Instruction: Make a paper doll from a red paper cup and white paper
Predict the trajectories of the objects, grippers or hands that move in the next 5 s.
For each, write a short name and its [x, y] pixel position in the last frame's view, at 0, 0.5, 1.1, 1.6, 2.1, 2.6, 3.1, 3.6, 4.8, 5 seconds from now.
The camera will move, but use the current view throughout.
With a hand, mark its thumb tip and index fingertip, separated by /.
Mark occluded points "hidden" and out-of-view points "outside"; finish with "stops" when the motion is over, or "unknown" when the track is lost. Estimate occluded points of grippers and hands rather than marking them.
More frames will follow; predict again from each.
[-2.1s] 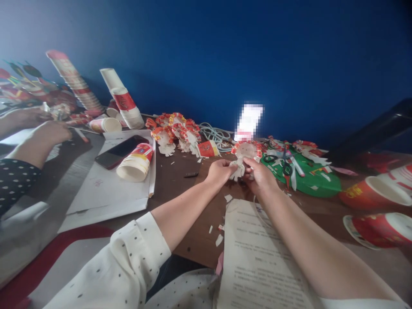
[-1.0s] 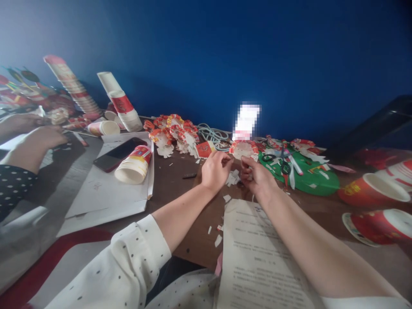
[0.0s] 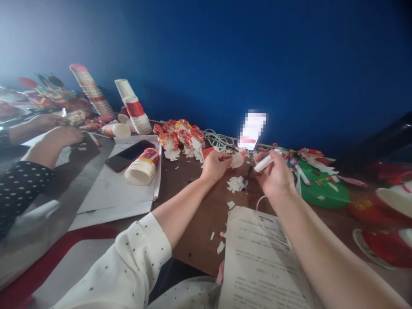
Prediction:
round doll head with red fringe: [237, 160] [241, 166] [240, 169] [240, 167] [244, 171] [242, 172] [241, 172] [241, 172] [232, 160] [231, 156]
white glue stick: [267, 161] [254, 157] [251, 160] [259, 157] [256, 159] [255, 160] [254, 161] [254, 163] [278, 171] [278, 171]
left hand: [232, 160]/[232, 159] [238, 162]/[237, 161] [237, 164]/[237, 163] [239, 163]/[239, 163] [241, 166]/[240, 167] [240, 166]/[240, 167] [239, 166]/[239, 166] [239, 166]/[239, 167] [229, 163]/[230, 162] [228, 162]/[230, 161]
right hand: [271, 151]/[265, 154] [252, 153]/[251, 153] [245, 161]/[246, 156] [254, 156]/[253, 153] [252, 157]/[252, 154] [249, 160]/[250, 157] [249, 162]/[250, 158] [248, 163]/[250, 158] [239, 182]/[242, 171] [239, 187]/[244, 179]

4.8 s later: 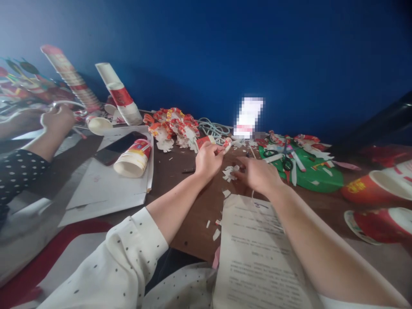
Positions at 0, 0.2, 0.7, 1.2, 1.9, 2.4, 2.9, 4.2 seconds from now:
white paper doll body: [229, 173] [230, 172] [231, 173] [229, 171] [240, 165] stops
round doll head with red fringe: [226, 148] [226, 144] [224, 144] [224, 143] [229, 143] [230, 143] [234, 144] [237, 144]
left hand: [223, 151]/[225, 150] [223, 150]/[225, 149] [221, 150]/[224, 149] [221, 149]/[223, 148] [225, 151]/[228, 150] [229, 152]/[230, 152] [232, 155]/[235, 153] [233, 156]/[235, 156]
right hand: [234, 171]/[238, 160] [235, 176]/[240, 167] [236, 172]/[243, 171] [233, 170]/[235, 168] [238, 161]/[238, 154] [236, 163]/[240, 160] [238, 161]/[236, 156] [238, 159]/[238, 153]

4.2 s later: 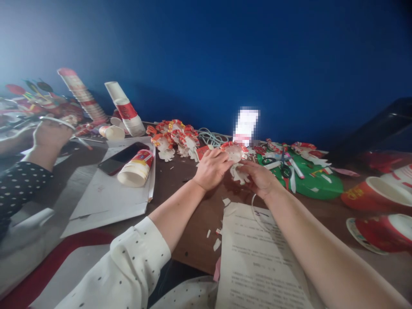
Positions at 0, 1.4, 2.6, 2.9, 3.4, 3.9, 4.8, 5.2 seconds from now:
white paper doll body: [239, 173] [233, 176] [231, 176] [231, 175] [232, 176] [230, 175] [230, 178] [230, 180]
left hand: [231, 165]/[234, 165] [229, 161]/[225, 167] [228, 162]/[225, 166] [228, 162]/[226, 167] [230, 162]/[229, 166] [226, 160]/[226, 165] [230, 161]/[228, 165] [230, 163]/[229, 167]

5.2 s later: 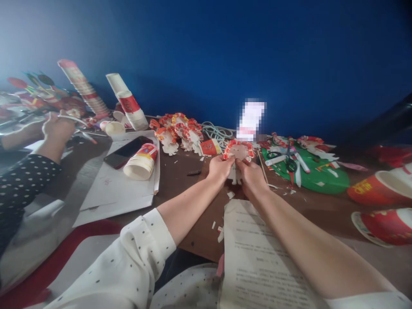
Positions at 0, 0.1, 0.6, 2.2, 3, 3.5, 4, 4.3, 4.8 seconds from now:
left hand: [235, 157]/[234, 161] [235, 157]/[234, 161] [237, 156]/[234, 161] [234, 155]/[232, 159] [235, 155]/[232, 159] [235, 156]/[231, 160] [239, 156]/[237, 160] [241, 164]/[236, 162] [241, 166]/[236, 163]
right hand: [234, 159]/[234, 158] [235, 159]/[235, 159] [239, 158]/[239, 158] [240, 154]/[236, 158] [234, 161]/[237, 157] [234, 158]/[237, 158] [240, 157]/[242, 156] [241, 157]/[243, 156] [240, 157]/[242, 153]

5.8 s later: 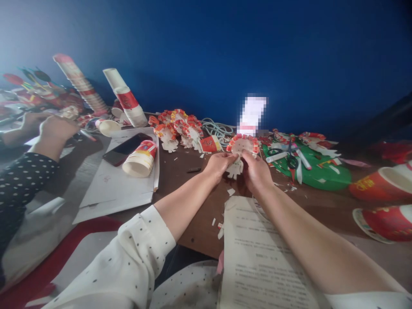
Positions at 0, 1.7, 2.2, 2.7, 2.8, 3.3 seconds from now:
white paper doll body: [236, 167] [240, 170] [230, 164] [220, 154] [217, 151] [198, 148]
round doll head with red fringe: [244, 147] [244, 150] [231, 144] [219, 134] [215, 130] [194, 131]
left hand: [240, 155]/[237, 159] [240, 155]/[236, 161] [230, 151]/[227, 155] unknown

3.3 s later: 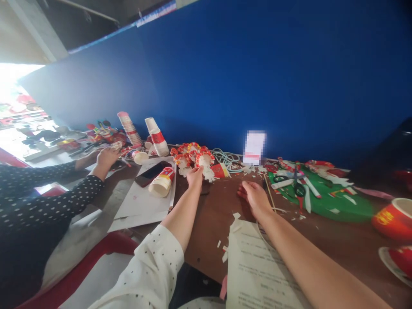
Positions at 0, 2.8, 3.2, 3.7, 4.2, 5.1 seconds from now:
white paper doll body: [209, 173] [197, 171] stops
round doll head with red fringe: [205, 160] [185, 166] [188, 166] stops
left hand: [203, 167]/[203, 169] [184, 173]/[183, 167] [187, 162]/[185, 160] [188, 163]/[186, 161] [201, 162]/[202, 156] [229, 173]/[221, 167]
right hand: [241, 182]/[243, 183] [239, 187]/[240, 183] stops

